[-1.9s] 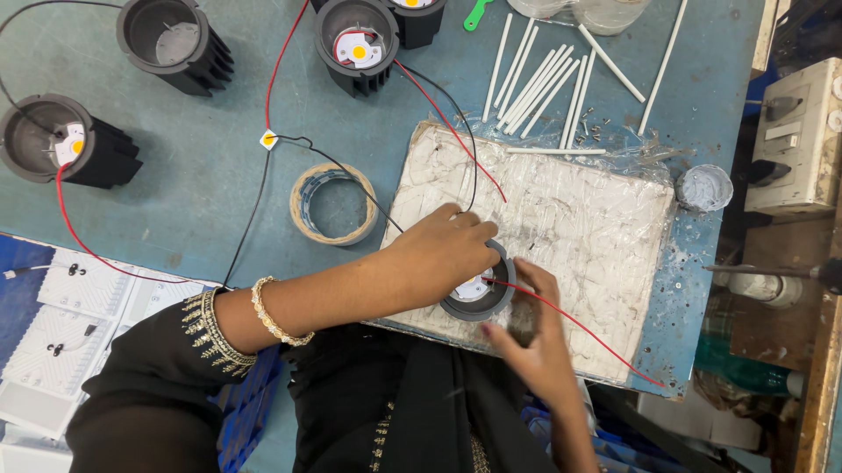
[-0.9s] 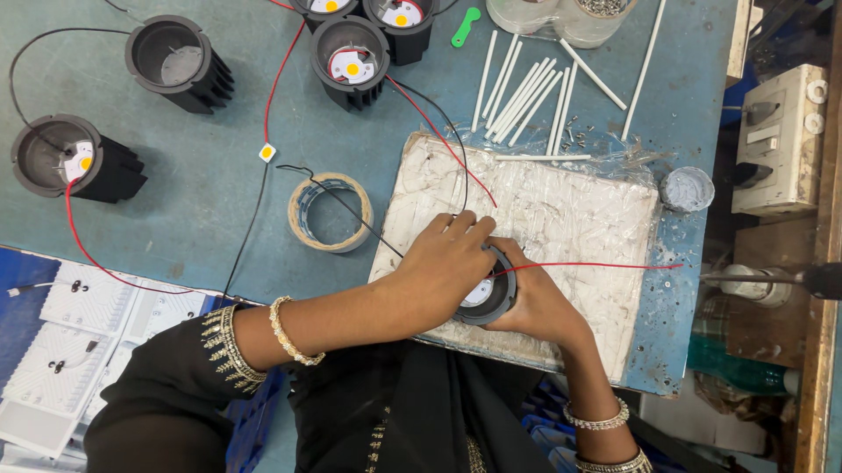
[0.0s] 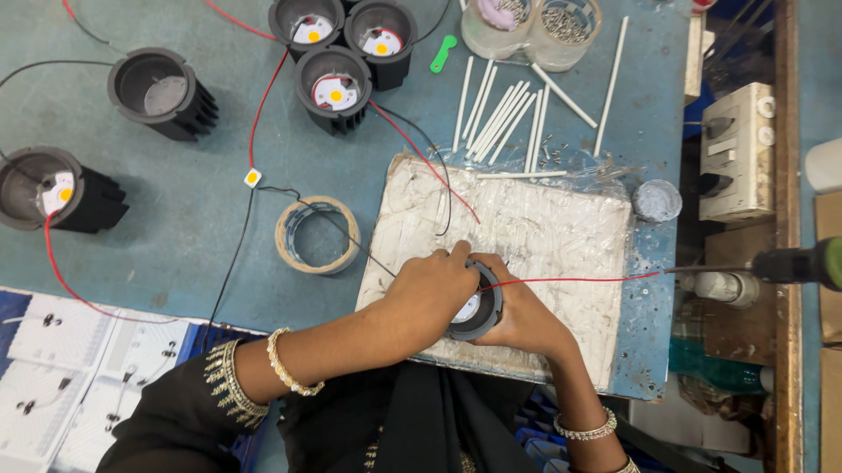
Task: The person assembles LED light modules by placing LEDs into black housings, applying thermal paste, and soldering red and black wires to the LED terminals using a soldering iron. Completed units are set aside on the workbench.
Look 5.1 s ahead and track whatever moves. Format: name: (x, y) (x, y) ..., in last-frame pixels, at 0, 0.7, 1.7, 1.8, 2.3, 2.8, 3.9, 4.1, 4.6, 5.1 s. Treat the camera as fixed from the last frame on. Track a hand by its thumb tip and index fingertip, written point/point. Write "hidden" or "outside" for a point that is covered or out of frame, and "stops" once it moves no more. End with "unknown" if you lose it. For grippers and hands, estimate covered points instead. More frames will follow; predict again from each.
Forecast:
green electric screwdriver: (813, 264) (813, 264) (813, 264) (813, 264) (813, 264) (813, 264) (813, 264) (813, 264) (813, 264) outside
right hand: (462, 343)/(465, 259) (557, 167)/(556, 157) (567, 291)/(573, 281) (603, 321)/(603, 307) (688, 296)/(694, 290) (651, 320)/(651, 299) (657, 278)/(673, 274) (666, 287)/(685, 283) (663, 294)/(671, 283) outside

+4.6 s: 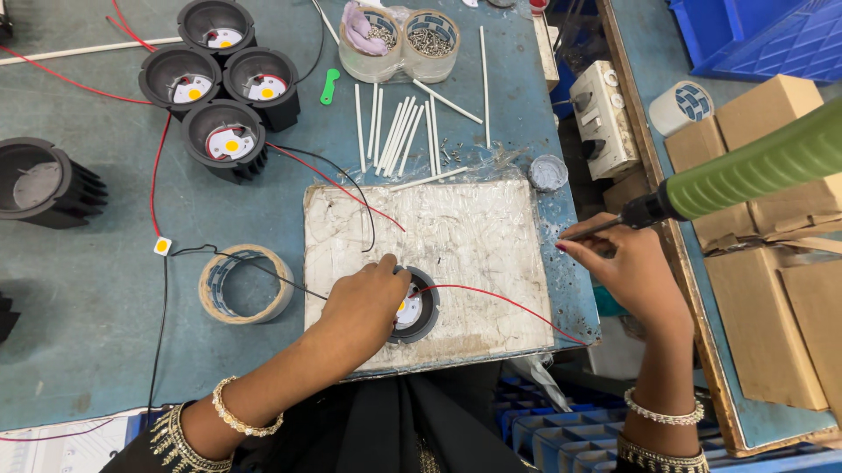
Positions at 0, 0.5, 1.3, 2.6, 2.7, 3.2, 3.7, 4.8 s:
green electric screwdriver: (743, 172) (727, 184) (550, 258) (527, 259) (526, 252) (693, 309) (771, 337) (718, 332)
left hand: (386, 316)/(397, 290) (385, 310)/(394, 292) (393, 308)/(401, 295) (400, 306)/(405, 292) (400, 306)/(405, 291) (425, 279)/(428, 266) (450, 135)/(446, 130) (446, 118)/(445, 110)
right hand: (563, 248)/(567, 238) (835, 140)/(772, 107) (744, 300)/(581, 234) (673, 308)/(508, 249) (677, 290)/(512, 245) (833, 302)/(746, 264) (816, 326)/(696, 302) (789, 344)/(686, 293)

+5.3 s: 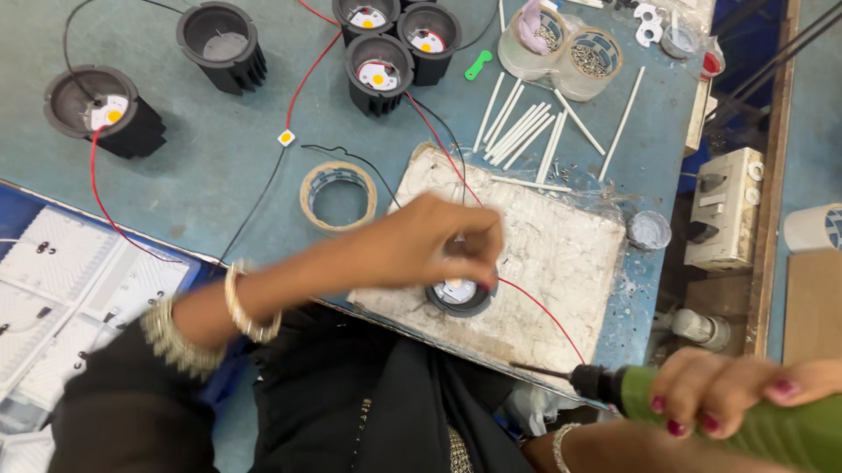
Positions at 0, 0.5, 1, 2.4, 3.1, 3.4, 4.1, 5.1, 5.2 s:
green electric screwdriver: (737, 414) (660, 347) (661, 339) (542, 233) (382, 181) (389, 179) (498, 243) (489, 229) (537, 240)
left hand: (487, 286)/(479, 263) (437, 297)/(439, 269) (440, 298)/(441, 268) (438, 329)/(436, 233) (434, 317)/(442, 247) (437, 316)/(442, 247) (439, 316)/(443, 248) (440, 312)/(448, 242) (437, 315)/(448, 233)
right hand: (822, 439)/(775, 389) (754, 422)/(757, 361) (841, 439)/(742, 343) (667, 357)/(555, 250) (475, 217)/(498, 219) (476, 216)/(496, 219) (575, 249)/(595, 245) (539, 261)/(552, 252) (611, 259)/(620, 248)

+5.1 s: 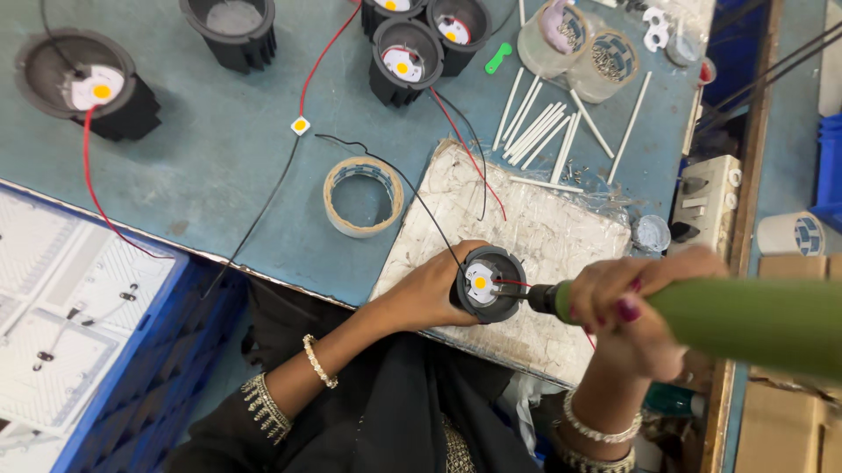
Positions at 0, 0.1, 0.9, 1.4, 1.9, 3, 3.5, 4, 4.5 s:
black LED housing with red and black wires: (488, 284) (489, 285) (497, 315) (483, 281) (490, 288) (494, 288) (500, 291) (488, 290) (490, 292)
green electric screwdriver: (710, 315) (764, 331) outside stops
left hand: (482, 322)/(490, 251) (478, 326)/(492, 243) (500, 358)/(486, 276) (500, 318)/(470, 242) (501, 319)/(477, 255) (497, 318)/(486, 256) (494, 341)/(506, 283) (501, 312)/(487, 272) (475, 266)/(471, 243)
right hand: (630, 296)/(648, 289) (712, 303)/(722, 292) (631, 338)/(617, 285) (577, 333)/(569, 358) (532, 322)/(543, 344) (531, 329)/(535, 340) (516, 298)/(518, 294) (497, 314)/(502, 302) (505, 294)/(493, 272)

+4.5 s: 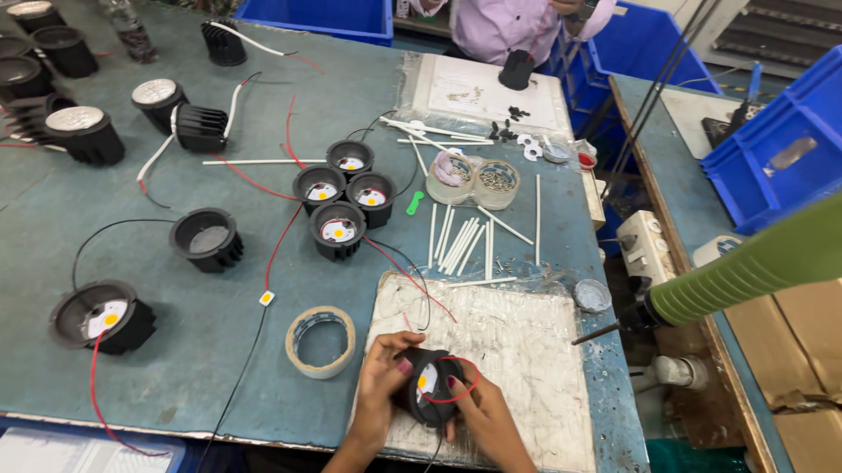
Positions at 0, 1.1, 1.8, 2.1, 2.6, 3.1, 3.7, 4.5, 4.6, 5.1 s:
black LED housing with red and black wires: (434, 386) (420, 413) (417, 403) (408, 399) (410, 385) (405, 381) (390, 379) (384, 369) stops
left hand: (407, 366)/(402, 348) (260, 239)/(196, 226) (391, 342)/(416, 353) (388, 331)/(405, 340) (379, 329)/(400, 337) (377, 333)/(400, 337) (370, 327)/(393, 333) (358, 318)/(385, 321) (359, 317)/(386, 321) (348, 308)/(386, 320)
right hand: (450, 384)/(438, 368) (452, 402)/(440, 382) (445, 389)/(435, 375) (436, 398)/(429, 373) (436, 376)/(427, 363) (413, 463)/(400, 446) (507, 412)/(496, 435) (477, 435)/(478, 437) (471, 433)/(472, 437) (450, 431)/(455, 433)

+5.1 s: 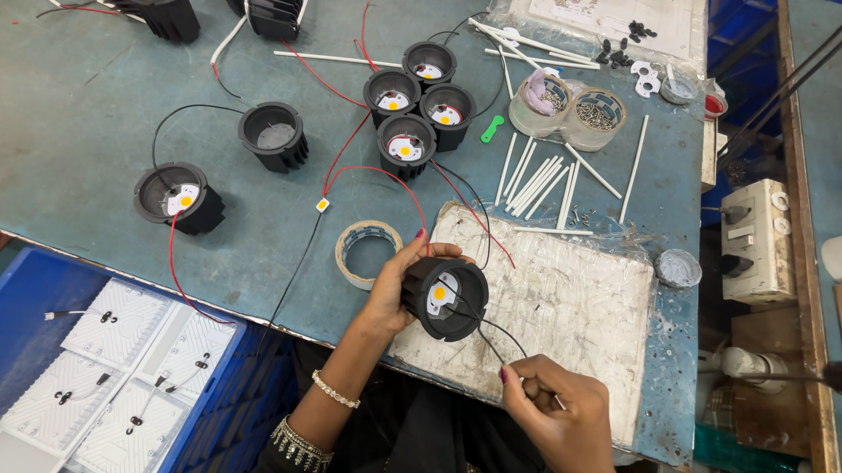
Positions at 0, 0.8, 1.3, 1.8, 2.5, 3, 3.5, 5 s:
black LED housing with red and black wires: (446, 297) (447, 309) (472, 315) (489, 314) (471, 332) (502, 342) (483, 322) (463, 342)
left hand: (420, 232)/(457, 251) (395, 231)/(456, 241) (423, 234)/(474, 244) (448, 280)/(455, 285) (427, 238)/(422, 246) (368, 165)/(356, 169) (496, 333)/(487, 280) (457, 360)/(471, 290)
right hand: (507, 373)/(512, 376) (484, 346)/(483, 345) (503, 317)/(495, 312) (516, 322)/(512, 320) (499, 328)/(505, 317) (534, 340)/(541, 336) (507, 325)/(517, 324) (501, 282)/(508, 273)

